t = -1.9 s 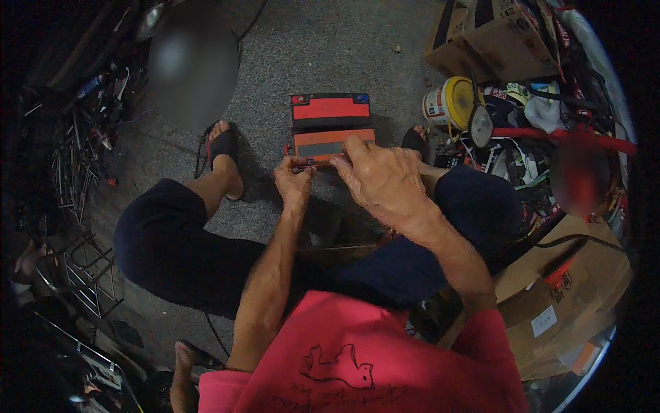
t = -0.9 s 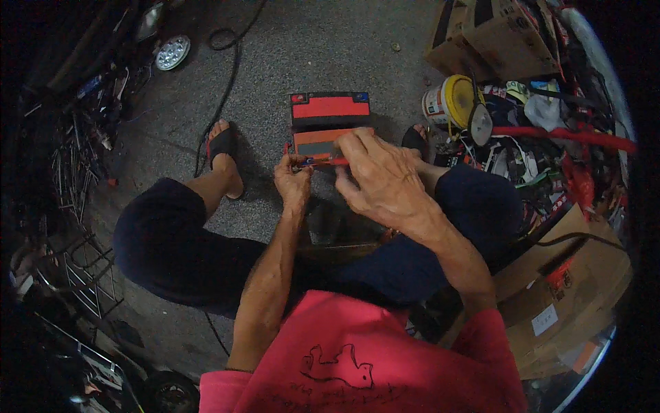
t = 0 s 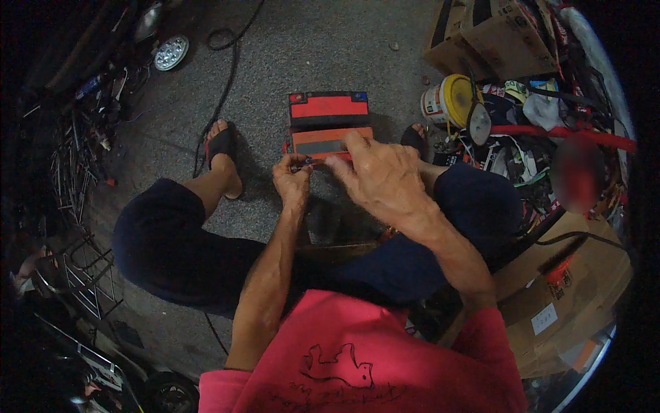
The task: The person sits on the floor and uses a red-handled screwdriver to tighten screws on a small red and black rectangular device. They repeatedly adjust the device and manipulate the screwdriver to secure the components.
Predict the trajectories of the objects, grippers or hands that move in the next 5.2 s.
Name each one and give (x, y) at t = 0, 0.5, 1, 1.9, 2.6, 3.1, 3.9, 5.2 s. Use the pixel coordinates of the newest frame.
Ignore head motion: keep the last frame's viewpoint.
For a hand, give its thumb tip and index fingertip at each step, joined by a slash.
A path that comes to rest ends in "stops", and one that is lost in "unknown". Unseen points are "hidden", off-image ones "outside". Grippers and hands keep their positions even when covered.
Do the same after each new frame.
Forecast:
red-handled screwdriver: (343, 158) (341, 159) (346, 159) (341, 162) (339, 159) (345, 152) (354, 148) (349, 156)
short red cable: (286, 152) (285, 151) (286, 150) (285, 150) (273, 153) (281, 141) (265, 142) (284, 161)
left hand: (308, 166)/(304, 159) (309, 164)/(304, 159) (310, 165)/(305, 158) (311, 164)/(305, 159) (304, 163)/(297, 159) (309, 156)/(303, 149) (278, 154)/(278, 157) (306, 165)/(291, 162)
right hand: (346, 171)/(353, 152) (343, 168)/(350, 153) (345, 168)/(354, 151) (335, 167)/(347, 149) (334, 168)/(348, 157) (346, 157)/(357, 148) (357, 149)/(373, 144) (351, 156)/(364, 150)

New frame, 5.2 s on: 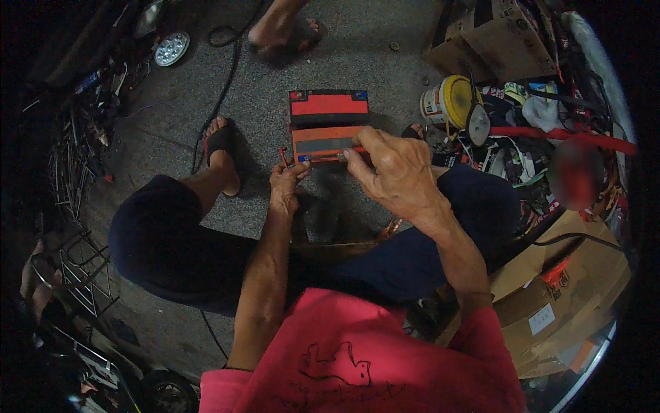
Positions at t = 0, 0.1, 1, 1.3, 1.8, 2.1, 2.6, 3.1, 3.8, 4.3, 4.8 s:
red-handled screwdriver: (351, 153) (351, 153) (348, 154) (348, 155) (349, 153) (348, 155) (346, 155) (337, 158) stops
right hand: (353, 153)/(365, 147) (351, 154)/(364, 147) (346, 160)/(359, 152) (346, 162)/(358, 155) (350, 160)/(364, 153) (348, 161)/(361, 153) (346, 165)/(357, 154) (340, 169)/(345, 154) (336, 166)/(344, 150) stops

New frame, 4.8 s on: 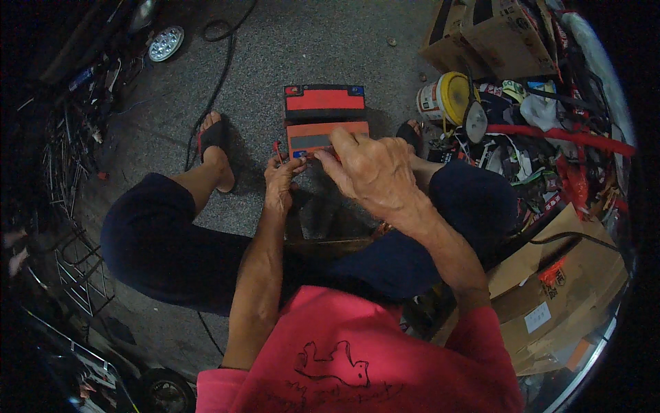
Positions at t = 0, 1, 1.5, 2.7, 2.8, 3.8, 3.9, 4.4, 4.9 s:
short red cable: (278, 153) (278, 152) (278, 152) (278, 152) (279, 152) (282, 140) stops
left hand: (301, 159)/(285, 155) (297, 158)/(286, 155) (295, 154)/(288, 155) (297, 158)/(288, 155) (298, 159)/(287, 155) (301, 161)/(296, 152) stops

